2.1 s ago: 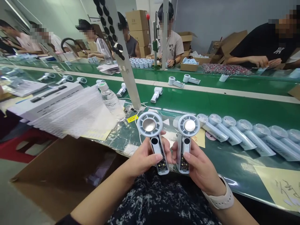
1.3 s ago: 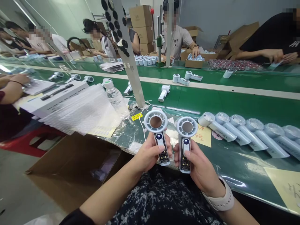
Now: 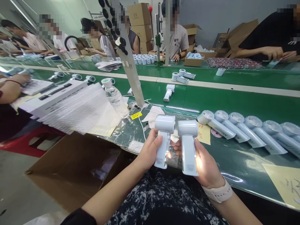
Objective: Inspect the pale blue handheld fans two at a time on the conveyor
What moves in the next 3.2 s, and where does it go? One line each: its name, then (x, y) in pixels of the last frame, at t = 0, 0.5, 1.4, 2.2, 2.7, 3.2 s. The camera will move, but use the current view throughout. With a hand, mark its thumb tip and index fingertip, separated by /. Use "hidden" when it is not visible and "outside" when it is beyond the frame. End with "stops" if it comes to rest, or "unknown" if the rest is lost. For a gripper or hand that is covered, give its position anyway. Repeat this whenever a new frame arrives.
pale blue handheld fan: (164, 137) (174, 141) (178, 139) (166, 159) (139, 133) (134, 124)
pale blue handheld fan: (188, 144) (196, 144) (200, 146) (201, 162) (251, 153) (230, 143)
left hand: (164, 135)/(163, 135) (171, 148)/(171, 133) (176, 152)/(179, 130) (174, 158)/(175, 154) (164, 134)/(159, 129) (144, 132)/(146, 129)
right hand: (193, 137)/(179, 143) (203, 138)/(191, 137) (205, 135)/(200, 127) (194, 177)/(197, 151) (217, 151)/(215, 145) (219, 152)/(212, 141)

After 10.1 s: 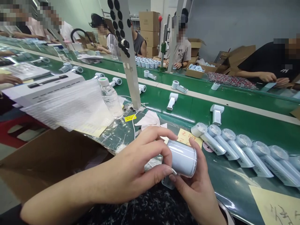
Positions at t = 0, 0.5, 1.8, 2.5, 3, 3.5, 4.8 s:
pale blue handheld fan: (180, 161) (177, 156) (98, 158) (94, 153) (75, 147) (103, 121) (95, 144)
pale blue handheld fan: hidden hidden hidden (154, 121) (154, 121) (154, 121) (184, 129)
clear plastic bottle: (111, 98) (111, 98) (111, 98) (111, 98) (124, 155) (130, 166) (114, 99)
small white stick: (173, 172) (168, 165) (104, 171) (98, 172) (84, 147) (110, 121) (103, 149)
left hand: (167, 165)/(167, 171) (161, 160)/(163, 166) (100, 166)/(99, 175) (94, 166)/(95, 174) (80, 145)/(82, 152) (106, 120)/(106, 124) (101, 145)/(102, 150)
right hand: (171, 173)/(191, 140) (168, 167)/(190, 138) unknown

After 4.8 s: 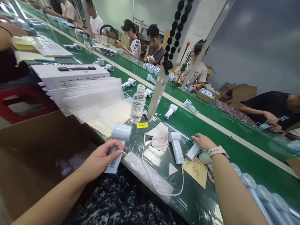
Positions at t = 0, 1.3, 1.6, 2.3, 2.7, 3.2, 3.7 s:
pale blue handheld fan: (118, 145) hidden (163, 174) (158, 174) (160, 170) (147, 173) (133, 163)
off-white wiping cloth: (158, 136) (177, 182) (180, 178) (175, 174) (173, 176) (164, 170) (144, 132)
right hand: (192, 136)/(194, 134) (177, 175)/(172, 158) (186, 163)/(170, 158) (178, 165)/(168, 154) (173, 166)/(168, 156) (160, 144)/(158, 140) (145, 130)/(153, 116)

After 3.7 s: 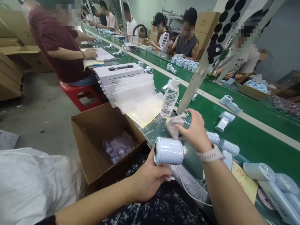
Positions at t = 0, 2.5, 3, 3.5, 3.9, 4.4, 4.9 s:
pale blue handheld fan: hidden (198, 101) (199, 101) (212, 108) (225, 165) (203, 160) (221, 149)
pale blue handheld fan: hidden (207, 106) (209, 106) (219, 115) (241, 169) (220, 156) (246, 151)
off-white wiping cloth: (174, 126) (167, 125) stops
white charging cable: (187, 193) (187, 193) (187, 193) (187, 193) (187, 193) (196, 189) (198, 203)
right hand: (178, 124)/(187, 110) (189, 108)/(192, 107) (190, 107)/(193, 105) (215, 118)/(210, 123) (209, 195)/(217, 168) (215, 180)/(213, 181) (211, 193)/(204, 197)

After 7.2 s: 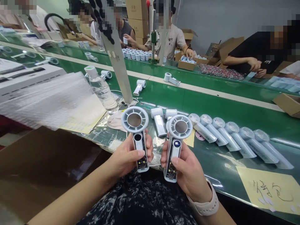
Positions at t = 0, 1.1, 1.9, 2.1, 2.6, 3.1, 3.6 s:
pale blue handheld fan: (137, 134) (139, 136) (142, 139) (142, 139) (143, 140) (145, 147) (141, 147)
pale blue handheld fan: (176, 144) (168, 146) (168, 149) (169, 149) (169, 148) (168, 153) (167, 154)
left hand: (145, 151)/(148, 133) (145, 147)/(146, 141) (148, 149)/(147, 143) (149, 146)/(148, 142) (150, 149)/(147, 143) (142, 148)/(145, 140) (141, 148)/(146, 146)
right hand: (171, 156)/(167, 146) (164, 151)/(160, 151) (163, 153)/(161, 151) (165, 150)/(163, 146) (174, 142)/(164, 148) (174, 145)/(165, 145) (173, 146)/(164, 147)

